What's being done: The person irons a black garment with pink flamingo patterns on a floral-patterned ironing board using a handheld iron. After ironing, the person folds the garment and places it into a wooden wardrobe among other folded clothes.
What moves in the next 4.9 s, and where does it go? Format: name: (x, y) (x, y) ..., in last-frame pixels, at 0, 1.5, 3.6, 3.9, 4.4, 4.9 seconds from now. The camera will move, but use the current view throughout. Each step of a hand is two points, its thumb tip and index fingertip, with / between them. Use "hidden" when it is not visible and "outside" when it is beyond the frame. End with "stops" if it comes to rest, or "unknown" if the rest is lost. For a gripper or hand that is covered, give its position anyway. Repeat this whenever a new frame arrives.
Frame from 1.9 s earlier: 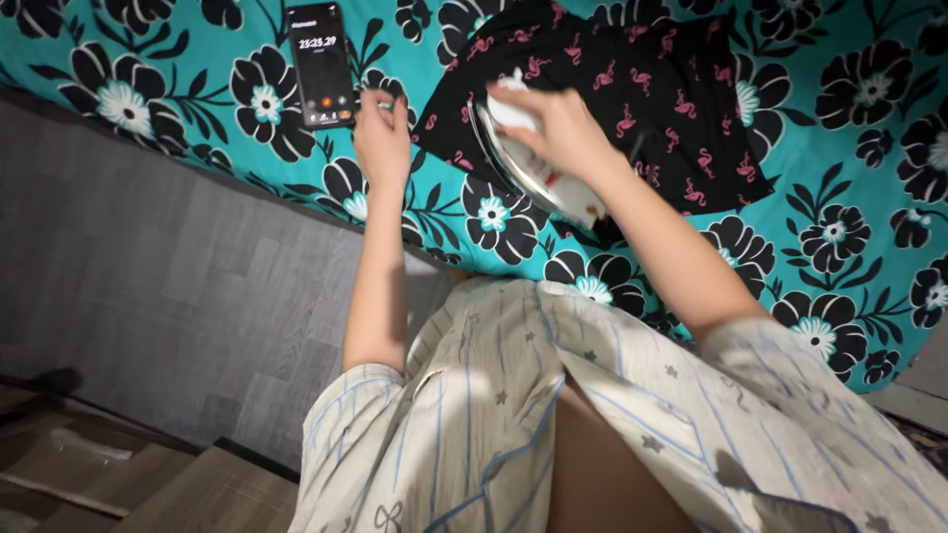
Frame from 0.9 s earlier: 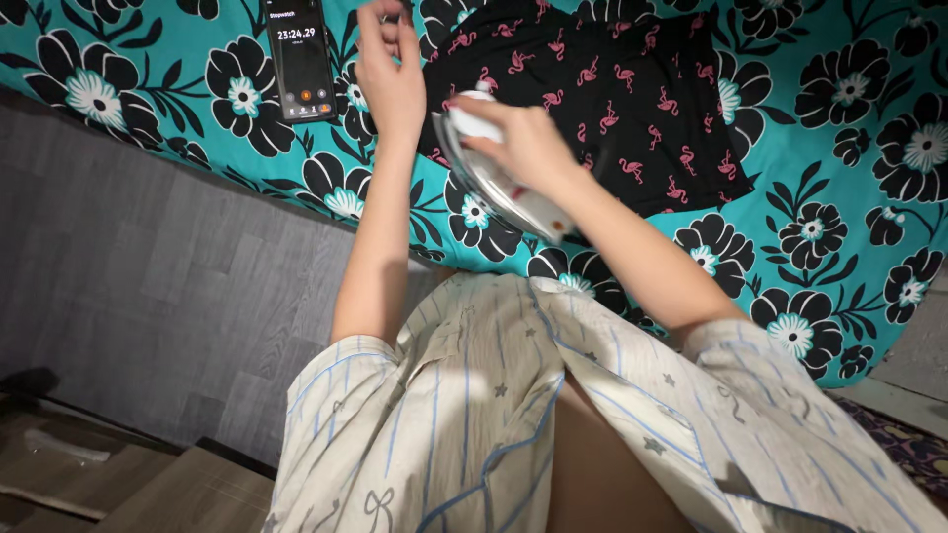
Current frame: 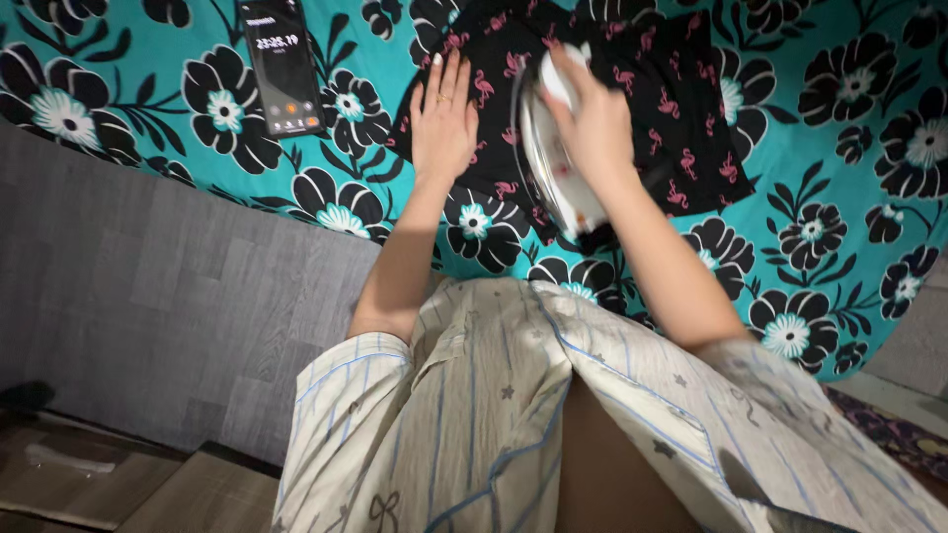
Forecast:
white clothes iron: (563, 142) (642, 142) (708, 137) (784, 201) (824, 201) (824, 201)
black flamingo-print shorts: (585, 116) (585, 116) (585, 116) (585, 116) (610, 145) (806, 318)
left hand: (470, 106)/(463, 60) (534, 104)/(531, 60) (551, 126)/(560, 84) (511, 88)/(474, 46) (567, 144)/(583, 119) (703, 311)/(791, 213)
right hand: (546, 102)/(558, 55) (640, 76)/(666, 47) (760, 74)/(777, 75) (835, 149)/(884, 130) (657, 123)/(663, 106) (868, 265)/(865, 213)

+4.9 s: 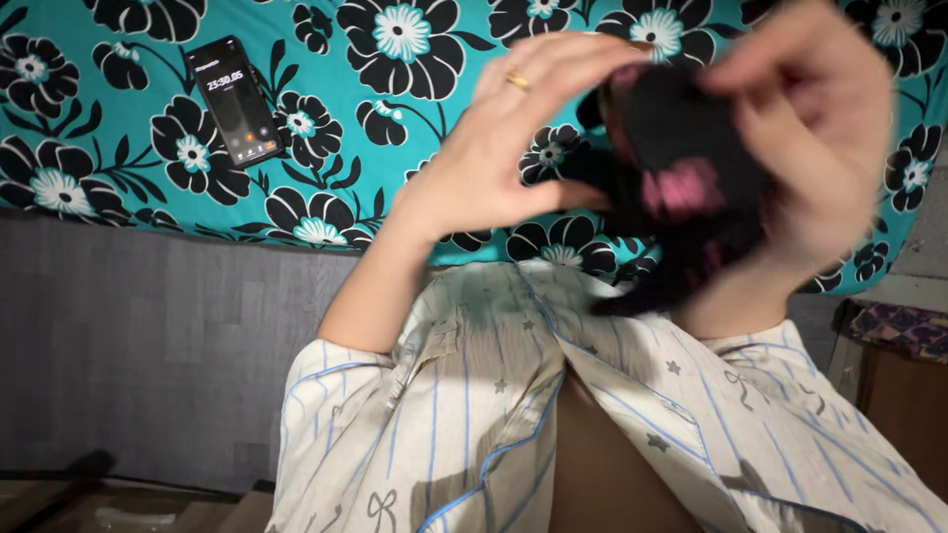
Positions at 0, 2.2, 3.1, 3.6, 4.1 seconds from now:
white clothes iron: (760, 95) (760, 95) (639, 88) (449, 86) (455, 110)
black flamingo-print shorts: (684, 178) (527, 60) (497, 53) (495, 43) (480, 43)
left hand: (596, 201)/(624, 71) outside (373, 80)/(338, 84) (329, 91)/(324, 102) (328, 95)/(313, 94)

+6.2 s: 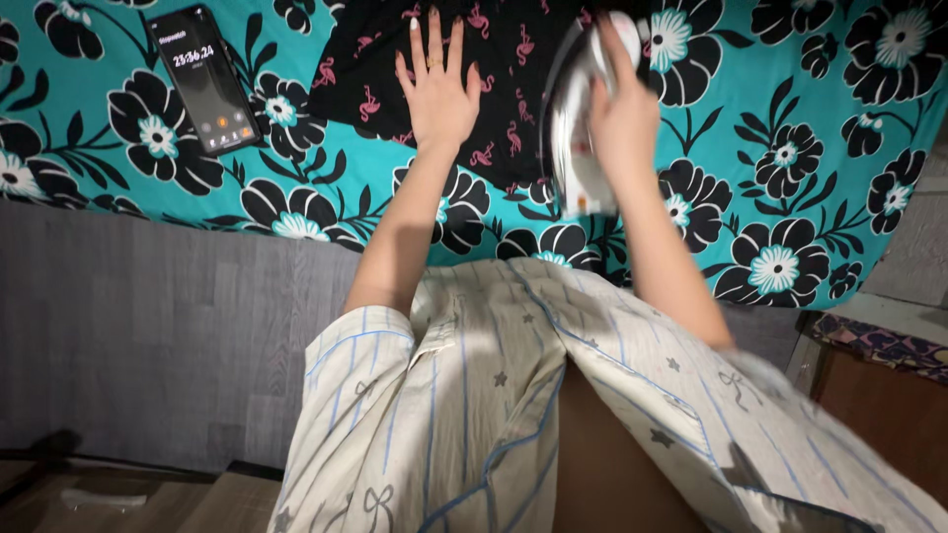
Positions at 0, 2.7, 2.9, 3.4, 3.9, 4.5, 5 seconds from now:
white clothes iron: (590, 116) (590, 137) (578, 91) (567, 153) (544, 56) (517, 60) (454, 60)
left hand: (471, 67)/(455, 18) (471, 66)/(456, 17) (469, 66)/(454, 16) (470, 69)/(453, 19) (464, 72)/(446, 22) (383, 95)/(353, 54) (353, 96)/(313, 64)
right hand: (596, 79)/(607, 30) (599, 119)/(592, 54) (589, 54)/(598, 16) (573, 134)/(583, 55) (537, 7)/outside (505, 11)/outside (440, 17)/outside

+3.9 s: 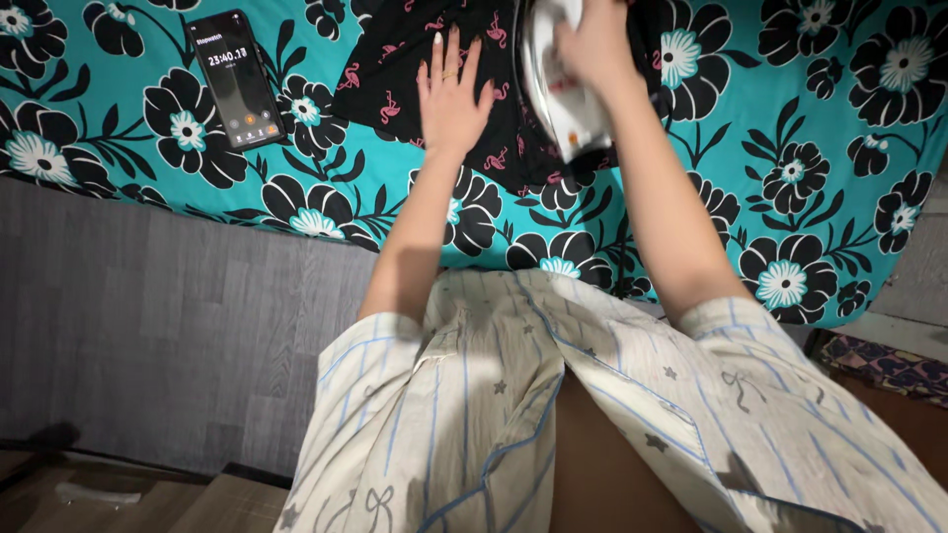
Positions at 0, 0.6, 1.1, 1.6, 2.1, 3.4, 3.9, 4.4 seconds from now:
white clothes iron: (563, 71) (538, 73) (478, 72) (434, 106) (426, 140) (472, 127) (460, 103) (475, 104)
left hand: (486, 84)/(471, 38) (409, 103)/(384, 63) (381, 102)/(346, 71) (325, 101)/(320, 92) (308, 118)/(292, 106) (396, 107)/(379, 65) (376, 102)/(343, 68) (367, 100)/(334, 66)
right hand: (558, 26)/outside (528, 27)/outside (467, 32)/outside (429, 87)/(394, 21) (420, 127)/(361, 64) (454, 85)/(453, 28) (437, 69)/(427, 13) unknown

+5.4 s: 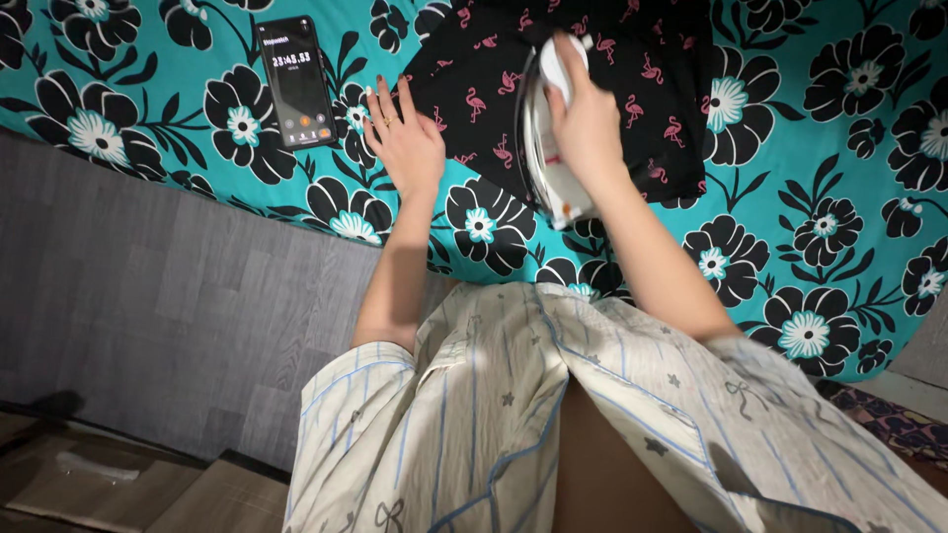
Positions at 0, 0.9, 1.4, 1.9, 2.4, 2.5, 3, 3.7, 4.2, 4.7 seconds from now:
white clothes iron: (560, 130) (573, 89) (618, 161) (646, 183) (655, 117) (658, 167) (659, 95) (669, 92) (624, 159) (625, 191)
left hand: (417, 115)/(399, 78) (416, 112)/(398, 76) (491, 110)/(488, 70) (545, 108)/(538, 60) (547, 107)/(542, 59) (548, 108)/(543, 59) (548, 106)/(542, 61) stops
right hand: (553, 86)/(561, 32) (573, 31)/(587, 9) (632, 118)/(657, 70) (665, 139)/(697, 91) (682, 67)/(711, 28) (686, 126)/(720, 77) (691, 37)/outside (701, 27)/(725, 8) (632, 127)/(653, 75) (639, 152)/(663, 101)

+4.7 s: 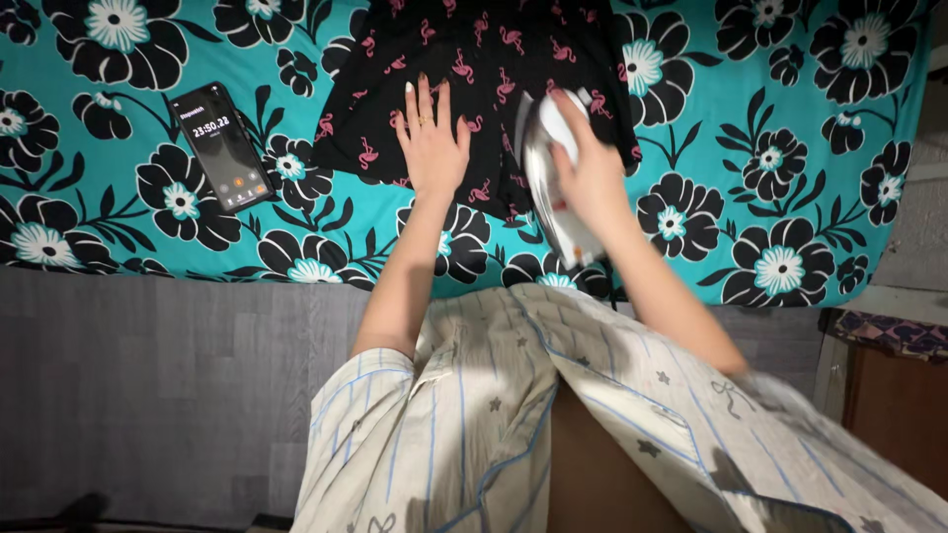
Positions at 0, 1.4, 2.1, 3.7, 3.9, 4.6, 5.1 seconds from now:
white clothes iron: (561, 178) (573, 153) (577, 158) (595, 78) (585, 69) (530, 61) (546, 118)
right hand: (555, 142)/(560, 88) (669, 100)/(680, 102) (589, 125)/(603, 74) (596, 10)/outside (580, 15)/outside (519, 4)/outside (536, 71)/(565, 11)

